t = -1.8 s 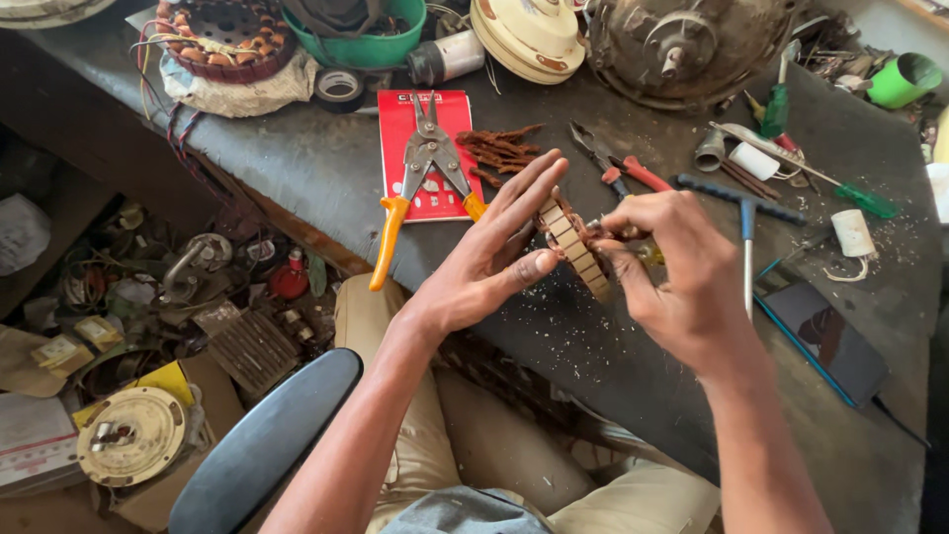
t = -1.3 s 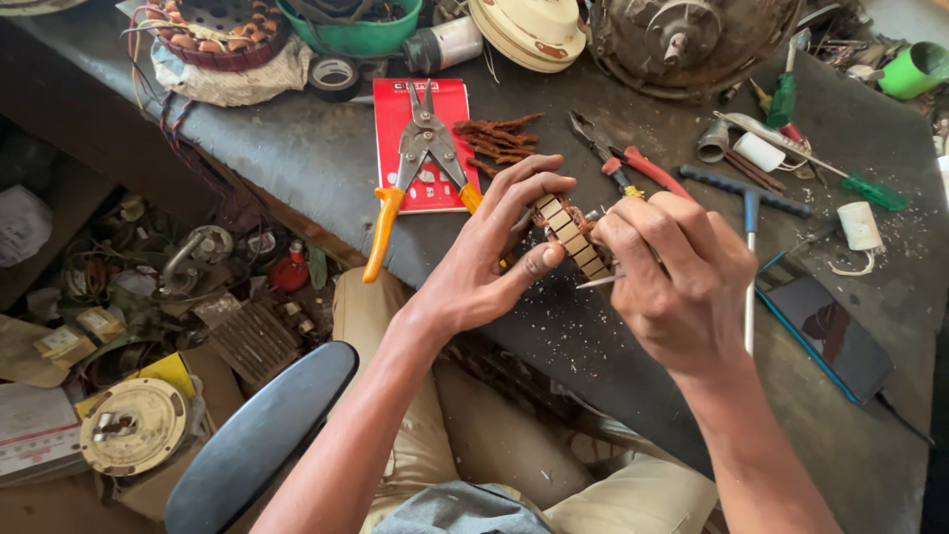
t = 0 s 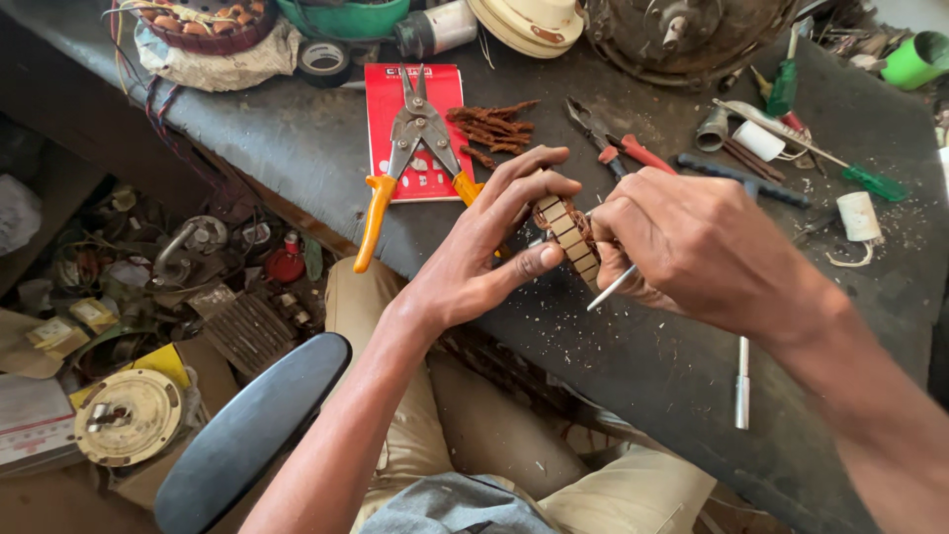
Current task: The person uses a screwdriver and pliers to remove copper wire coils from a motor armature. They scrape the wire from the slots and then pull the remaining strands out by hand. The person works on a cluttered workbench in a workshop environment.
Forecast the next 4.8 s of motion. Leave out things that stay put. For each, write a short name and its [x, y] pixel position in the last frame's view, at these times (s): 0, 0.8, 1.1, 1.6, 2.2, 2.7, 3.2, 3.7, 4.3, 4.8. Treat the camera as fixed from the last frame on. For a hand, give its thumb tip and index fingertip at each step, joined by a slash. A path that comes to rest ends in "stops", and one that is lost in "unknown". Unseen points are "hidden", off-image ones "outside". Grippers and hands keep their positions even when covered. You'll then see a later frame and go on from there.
motor armature with copper coils: [569, 240] [564, 244] [570, 253] [562, 248] [564, 250] [563, 262] [559, 270] [565, 270] stops
small yellow screwdriver: [629, 273] [619, 284] [634, 306] [699, 256] [676, 278] stops
red-handled pliers: [617, 147] [617, 147] [617, 147] [617, 147] [617, 147] [664, 200] [684, 426] [637, 455] [633, 457] [624, 451]
twisted copper wire bundle: hidden hidden hidden [608, 250] [607, 242] [614, 267] [607, 298] [598, 327] [602, 332] [598, 337]
left hand: [561, 260]/[570, 187] [565, 280]/[566, 197] [569, 286]/[576, 205] [562, 279]/[562, 206] [558, 270]/[555, 201] [575, 310]/[570, 218] [593, 337]/[580, 253] [587, 347]/[595, 293] [583, 349]/[594, 300] [595, 343]/[592, 300]
right hand: [603, 253]/[617, 226] [598, 268]/[605, 224] [627, 298]/[621, 257] [673, 255]/[699, 235] [622, 211]/[654, 163] [677, 188]/[672, 201] [725, 492]/[689, 512] [623, 530]/[621, 480] [623, 528]/[610, 502] [677, 519]/[620, 463]

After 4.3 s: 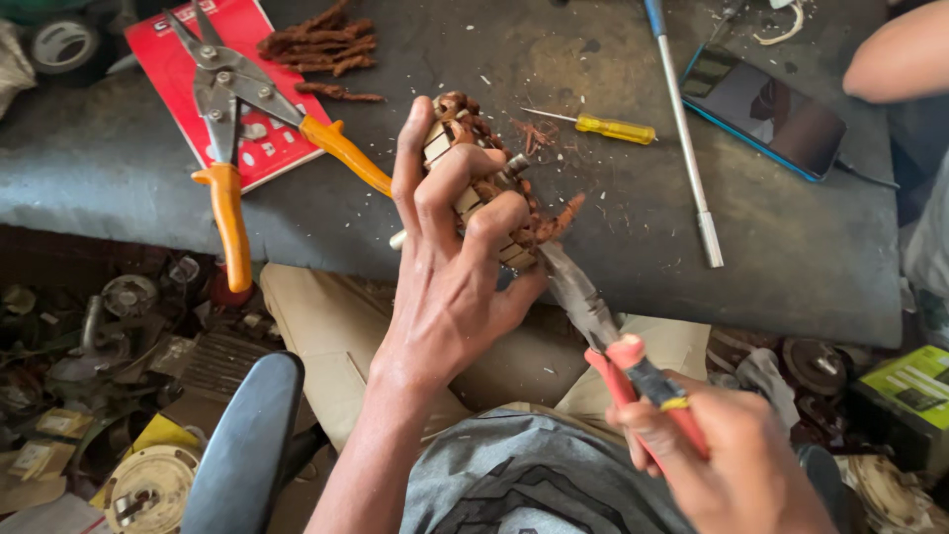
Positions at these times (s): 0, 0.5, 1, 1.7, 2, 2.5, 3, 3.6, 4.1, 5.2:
motor armature with copper coils: [479, 185] [486, 190] [488, 191] [480, 186] [482, 190] [488, 197] [477, 184] [473, 168] [442, 144] [442, 144]
red-handled pliers: [620, 353] [604, 356] [611, 357] [634, 363] [629, 370] [611, 369] [678, 285] [642, 247] [648, 267] [663, 195]
twisted copper wire bundle: [556, 224] [553, 233] [553, 227] [570, 232] [570, 232] [566, 235] [648, 159] [620, 132] [596, 142] [603, 198]
left hand: [537, 257]/[520, 209] [547, 246]/[517, 210] [544, 255]/[520, 210] [536, 262]/[535, 240] [541, 267]/[544, 242] [540, 266]/[531, 221] [540, 246]/[497, 192] [545, 220]/[437, 98] [491, 182]/[486, 91] [596, 187]/[610, 186]
right hand: [635, 411]/[619, 385] [684, 382]/[616, 348] [629, 413]/[616, 357] [648, 419]/[638, 369] [647, 428]/[646, 380] [682, 396]/[604, 409] [735, 317]/[661, 322] [674, 272]/[643, 320] [694, 308]/[648, 314] [663, 262]/[711, 182]

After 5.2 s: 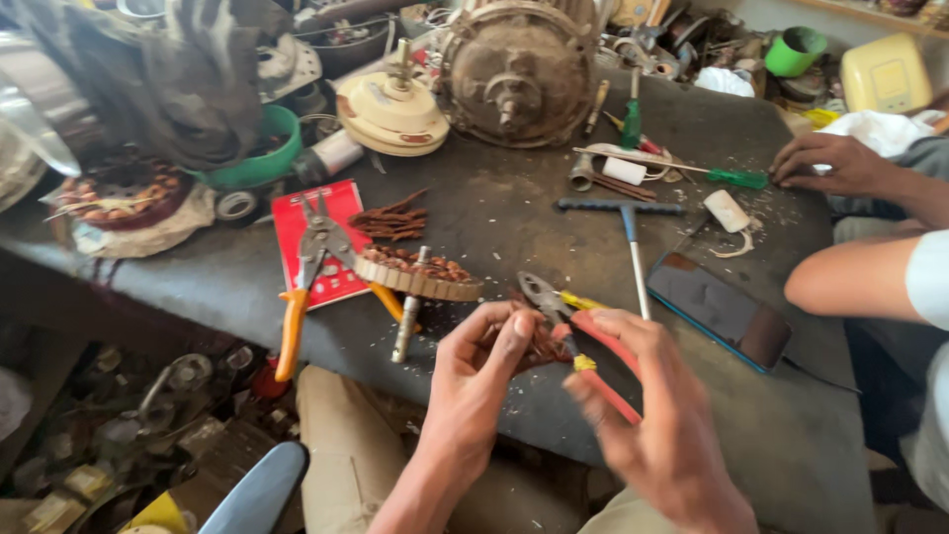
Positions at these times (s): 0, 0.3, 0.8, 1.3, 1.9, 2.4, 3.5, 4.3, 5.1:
red-handled pliers: [578, 335] [561, 320] [561, 320] [561, 320] [561, 320] [561, 320] [561, 320] [561, 320] [561, 332]
twisted copper wire bundle: [531, 329] [541, 341] [541, 342] [521, 350] [528, 379] hidden [511, 407] [512, 456] [508, 442]
left hand: [522, 320]/[540, 323] [527, 334]/[534, 332] [521, 329]/[533, 335] [510, 339]/[513, 344] [512, 358]/[510, 357] [522, 398]/[508, 406] [484, 422]/[482, 412] [507, 461]/[498, 437] [491, 454]/[476, 443]
right hand: [571, 384]/[598, 328] [554, 356]/[553, 330] [549, 406]/[550, 354] [527, 363]/[526, 338] [523, 394]/[522, 370] [541, 408]/[545, 398] [540, 413]/[539, 396] [535, 455]/[525, 444] [575, 362]/[600, 318]

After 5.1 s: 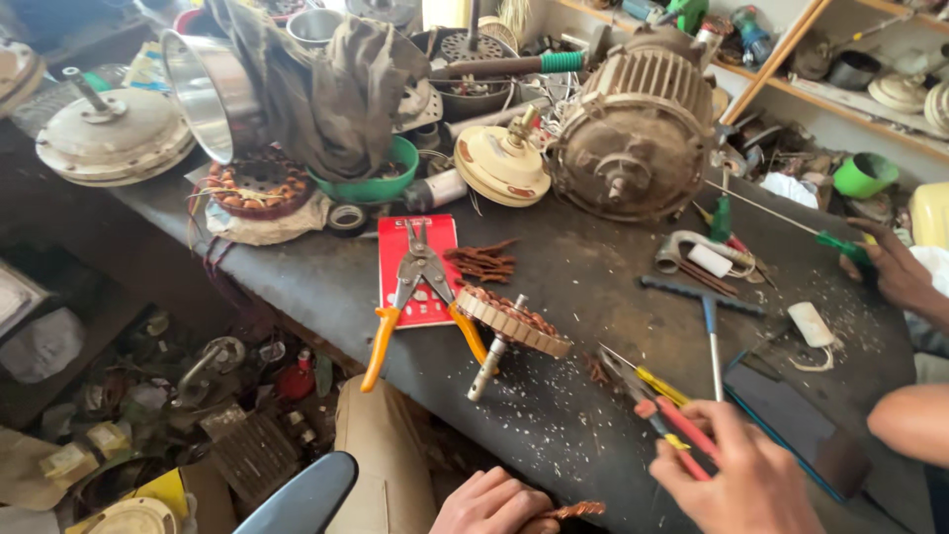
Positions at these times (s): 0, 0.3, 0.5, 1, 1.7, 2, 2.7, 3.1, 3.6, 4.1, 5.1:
small yellow screwdriver: [652, 381] [652, 381] [652, 381] [659, 390] [618, 317] stops
red-handled pliers: [660, 414] [664, 334] [619, 271] [651, 278] stops
twisted copper wire bundle: [575, 510] [579, 512] [574, 520] [577, 532] outside outside [570, 493] [569, 485] [594, 429] [629, 397] [628, 399]
loose copper wire scraps: [599, 371] [599, 371] [599, 371] [599, 371] [599, 371] [599, 371] [599, 371] [599, 371] [631, 383] [639, 403] hidden
left hand: [556, 518]/[543, 504] [551, 522]/[547, 503] [549, 516]/[547, 496] [556, 527]/[550, 508] outside/[566, 528] outside [546, 511]/[547, 495] [546, 506]/[544, 489] [571, 444]/[573, 436] [613, 402]/[620, 389] [626, 411]/[636, 399]
right hand: [655, 444]/[687, 406] [680, 364]/[696, 342] [611, 288]/[630, 265] [657, 398]/[655, 371] [681, 391]/[666, 353] [630, 394]/[621, 357] [626, 386]/[628, 360] [622, 405]/[639, 369] [649, 389]/[652, 378] [655, 422]/[657, 409] [641, 437]/[643, 381]

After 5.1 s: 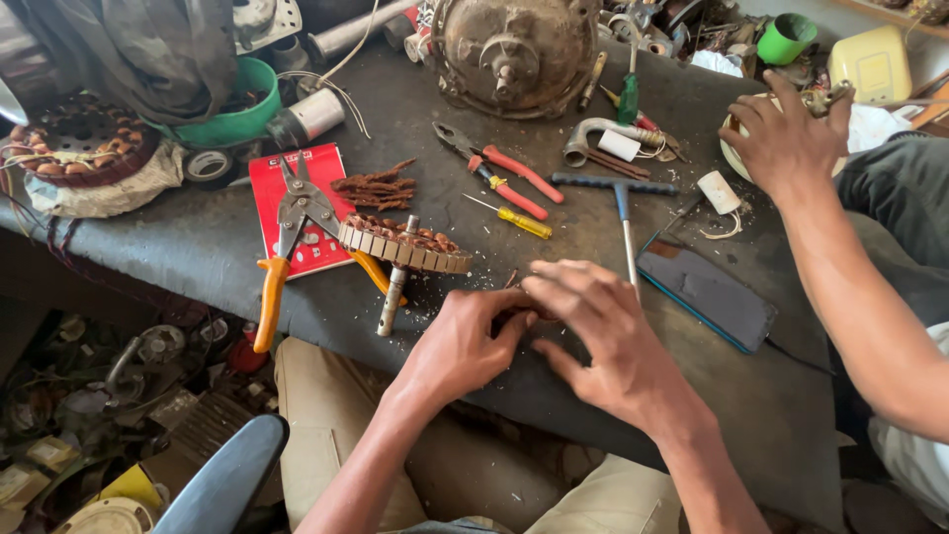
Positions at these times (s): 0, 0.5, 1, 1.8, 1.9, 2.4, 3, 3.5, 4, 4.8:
twisted copper wire bundle: [526, 309] [526, 308] [542, 324] [537, 321] [543, 326] [564, 334] [553, 311] [555, 324] [552, 335] [537, 322]
left hand: [527, 320]/[539, 306] [519, 307]/[514, 289] [514, 332]/[536, 306] [530, 324]/[532, 319] [534, 327]/[537, 316] [532, 325]/[532, 321] [527, 327]/[561, 298] [522, 336]/[538, 321] [512, 361]/[538, 332] [515, 338]/[512, 338]
right hand: [542, 343]/[532, 287] [554, 328]/[542, 292] [546, 318]/[541, 319] [570, 345]/[550, 308] [569, 339]/[555, 314] [549, 378]/[561, 316] [582, 331]/[564, 296] [562, 344]/[567, 286] [565, 352]/[570, 344] [548, 347]/[559, 300]

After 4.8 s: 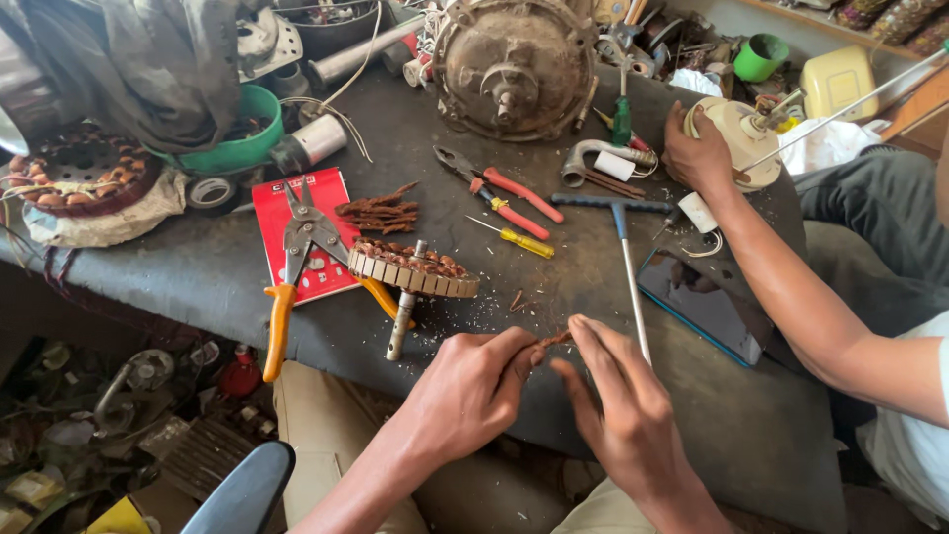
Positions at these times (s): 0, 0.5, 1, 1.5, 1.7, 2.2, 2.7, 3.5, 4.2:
twisted copper wire bundle: [553, 341] [542, 349] [553, 364] [538, 353] [539, 357] [529, 377] [527, 400] [494, 325] [531, 323]
left hand: [532, 358]/[528, 358] [504, 366]/[522, 345] [507, 381]/[540, 355] [507, 365]/[514, 353] [509, 369]/[511, 368] [509, 387]/[515, 382] [479, 420]/[511, 393] [475, 344]/[480, 332] [514, 323]/[516, 324]
right hand: [565, 366]/[575, 320] [581, 340]/[554, 342] [561, 375]/[570, 388] [610, 385]/[609, 368] [597, 384]/[600, 375] [557, 384]/[552, 366] [547, 408]/[539, 410] [570, 310]/[571, 309] [558, 332]/[544, 311]

